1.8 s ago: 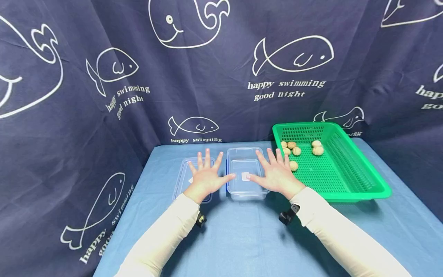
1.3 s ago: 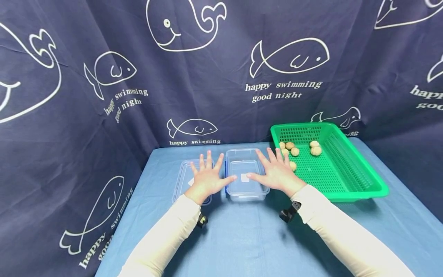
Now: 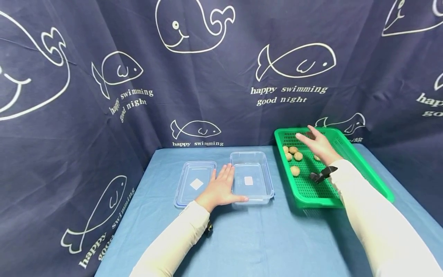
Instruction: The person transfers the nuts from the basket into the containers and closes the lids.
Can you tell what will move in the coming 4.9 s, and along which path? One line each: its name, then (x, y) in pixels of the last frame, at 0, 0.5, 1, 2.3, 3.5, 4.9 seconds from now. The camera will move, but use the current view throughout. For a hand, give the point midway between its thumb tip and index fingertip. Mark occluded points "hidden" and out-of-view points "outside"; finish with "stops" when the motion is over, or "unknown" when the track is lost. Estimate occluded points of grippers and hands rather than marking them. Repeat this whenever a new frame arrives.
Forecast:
round tan walnut: (317, 158) (317, 158) (317, 158) (319, 151) (300, 137) (258, 141)
right hand: (308, 129) (319, 135) (326, 144) (326, 148) (302, 136) (261, 139)

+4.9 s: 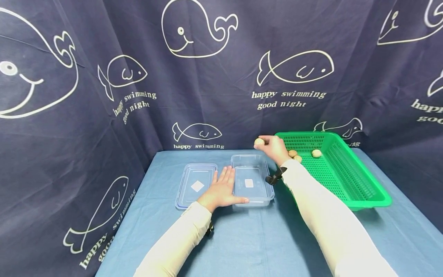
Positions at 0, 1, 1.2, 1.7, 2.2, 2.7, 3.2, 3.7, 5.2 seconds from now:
round tan walnut: (259, 143) (244, 155) (243, 158) (242, 161) (241, 163) (240, 165) (239, 167) stops
right hand: (262, 141) (246, 154) (245, 157) (243, 160) (243, 163) (241, 165) (240, 167) (240, 168) (294, 135)

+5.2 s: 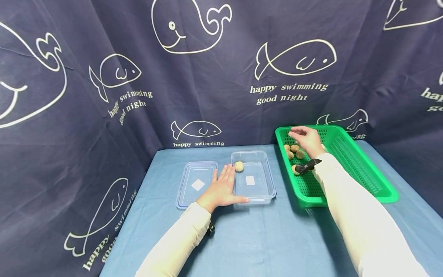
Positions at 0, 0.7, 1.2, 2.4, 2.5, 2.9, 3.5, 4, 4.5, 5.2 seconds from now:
round pale walnut: (323, 148) (321, 147) (320, 147) (313, 142) (312, 141) (305, 136) (290, 133) (278, 135) (265, 139) (251, 145)
right hand: (295, 131) (318, 135) (326, 141) (318, 141) (317, 140) (310, 135) (296, 131) (284, 133) (270, 137) (256, 144)

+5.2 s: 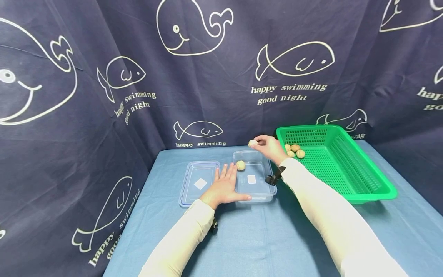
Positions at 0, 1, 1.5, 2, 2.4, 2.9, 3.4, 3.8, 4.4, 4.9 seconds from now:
round pale walnut: (253, 144) (249, 155) (248, 159) (248, 160) (248, 160) stops
right hand: (257, 143) (254, 153) (252, 158) (252, 159) (253, 161) (254, 162) (259, 143) (278, 126) (301, 130) (304, 143)

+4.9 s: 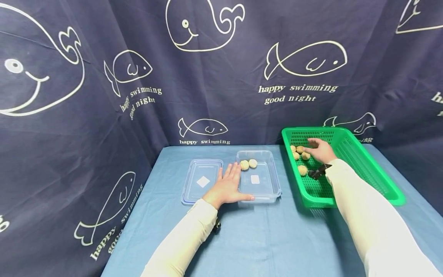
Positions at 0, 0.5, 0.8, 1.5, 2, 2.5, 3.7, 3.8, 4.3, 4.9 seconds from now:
round tan walnut: (305, 155) (306, 155) (305, 156) (301, 138) (287, 132) (278, 135) (258, 149) (257, 150) (251, 159) (248, 168)
right hand: (310, 144) (311, 153) (310, 154) (304, 136) (292, 130) (283, 133) (263, 149) (261, 151) (256, 160) (252, 169)

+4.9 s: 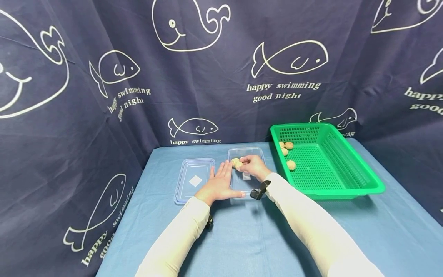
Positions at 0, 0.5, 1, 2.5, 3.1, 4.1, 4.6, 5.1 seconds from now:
round tan walnut: (291, 165) (291, 165) (291, 165) (291, 165) (291, 165) (291, 164) (291, 156) (290, 150)
right hand: (243, 166) (241, 171) (240, 173) (284, 133) (294, 147) (293, 163) (294, 154) (293, 148)

